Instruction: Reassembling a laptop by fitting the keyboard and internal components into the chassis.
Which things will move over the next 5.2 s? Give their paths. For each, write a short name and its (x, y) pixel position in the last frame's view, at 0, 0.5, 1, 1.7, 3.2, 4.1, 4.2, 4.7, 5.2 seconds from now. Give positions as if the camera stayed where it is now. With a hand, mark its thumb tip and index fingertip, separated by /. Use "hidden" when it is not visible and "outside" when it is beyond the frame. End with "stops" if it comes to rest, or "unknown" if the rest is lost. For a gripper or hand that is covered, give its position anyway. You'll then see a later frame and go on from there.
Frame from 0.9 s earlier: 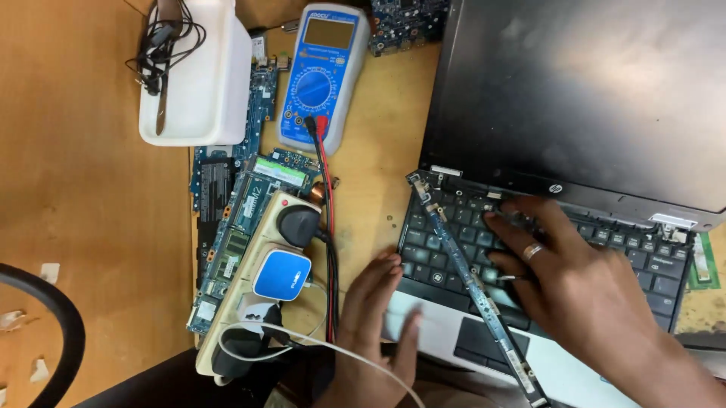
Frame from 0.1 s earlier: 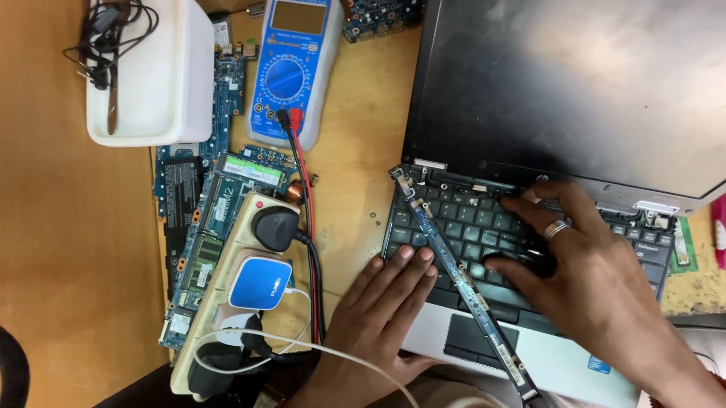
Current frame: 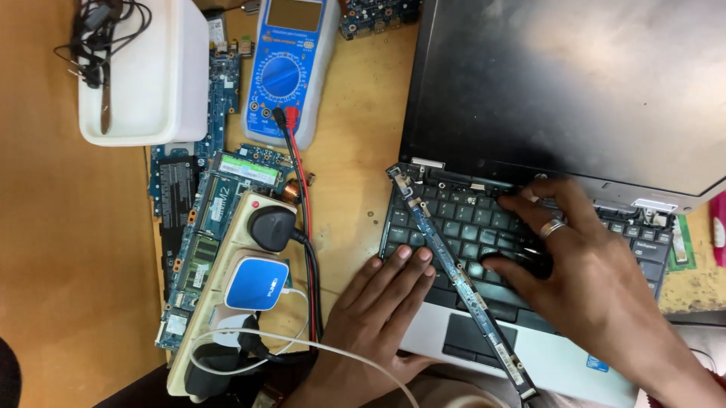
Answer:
long narrow blue circuit board strip: (459, 282) (459, 282) (459, 281) (475, 261) (530, 206) stops
left hand: (449, 351)/(433, 268) (457, 354)/(435, 270) (481, 377)/(442, 279) (461, 379)/(436, 287) (509, 386)/(503, 279) outside/(550, 374) outside/(566, 312) outside/(573, 280) outside/(575, 290)
right hand: (490, 265)/(505, 201) (618, 276)/(557, 213) (487, 316)/(504, 279) (512, 304)/(512, 280) (611, 330)/(562, 288) (597, 369)/(627, 321) (572, 395)/(620, 326) (583, 374)/(617, 317) (654, 400)/(687, 356)

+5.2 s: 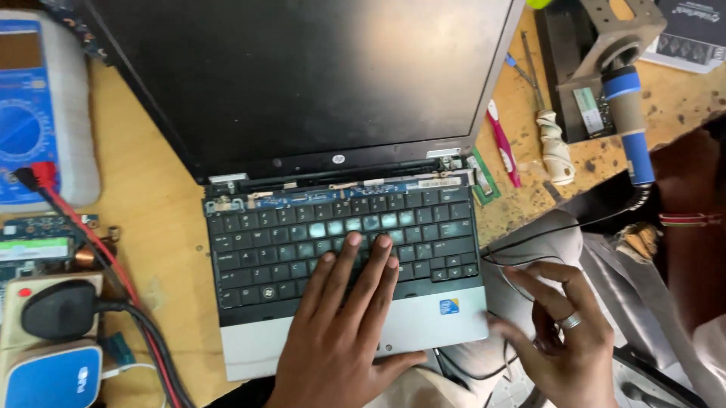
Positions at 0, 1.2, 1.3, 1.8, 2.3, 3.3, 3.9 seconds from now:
black tweezers: hidden (552, 306) (554, 311) (529, 293) (536, 286) (544, 258) (537, 320)
left hand: (435, 362)/(397, 256) (450, 355)/(434, 254) (456, 355)/(441, 252) (456, 342)/(435, 251) (454, 345)/(434, 256) (451, 341)/(434, 254) (441, 358)/(421, 259)
right hand: (493, 326)/(506, 276) (497, 298)/(523, 291) (490, 296)/(505, 291) (476, 284)/(482, 280) (482, 283)/(492, 279) (481, 268)/(492, 264) (487, 294)/(496, 292)

